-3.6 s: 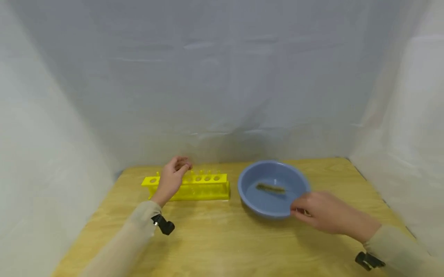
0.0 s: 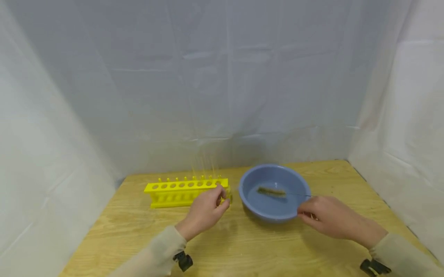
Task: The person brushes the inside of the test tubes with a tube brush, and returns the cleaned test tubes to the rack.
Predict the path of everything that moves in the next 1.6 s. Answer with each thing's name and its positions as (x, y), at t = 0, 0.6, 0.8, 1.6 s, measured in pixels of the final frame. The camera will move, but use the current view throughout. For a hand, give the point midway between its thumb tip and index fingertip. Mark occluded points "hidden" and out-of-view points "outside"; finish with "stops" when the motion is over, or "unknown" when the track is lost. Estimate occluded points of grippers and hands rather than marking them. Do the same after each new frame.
right hand: (289, 215) (293, 208) (296, 202) (299, 194)

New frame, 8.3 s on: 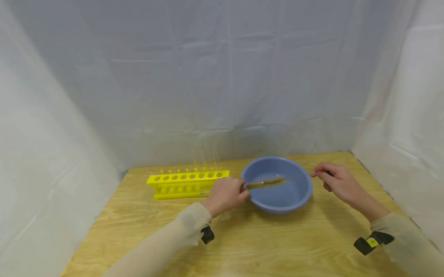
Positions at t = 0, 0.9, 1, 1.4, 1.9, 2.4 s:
clear glass test tube: (236, 189) (237, 189) (237, 189) (241, 190) (246, 190) (245, 191)
wire tube brush with brown bristles: (280, 179) (265, 185) (263, 185) (255, 188) (250, 189) (248, 191)
left hand: (237, 190) (241, 192) (241, 191) (245, 192) stops
right hand: (305, 172) (288, 179) (286, 180) (276, 182) (273, 181) (284, 185)

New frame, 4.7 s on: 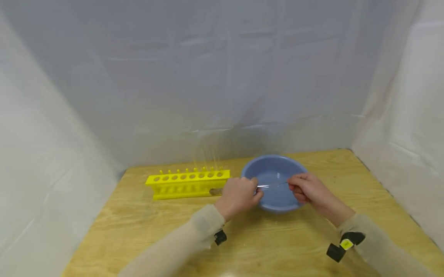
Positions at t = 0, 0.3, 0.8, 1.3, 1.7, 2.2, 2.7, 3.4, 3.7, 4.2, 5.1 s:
right hand: (281, 184) (278, 184) (273, 181) (277, 186) (281, 190) (282, 186) (283, 184) (279, 184) (279, 185) (284, 186) (287, 193)

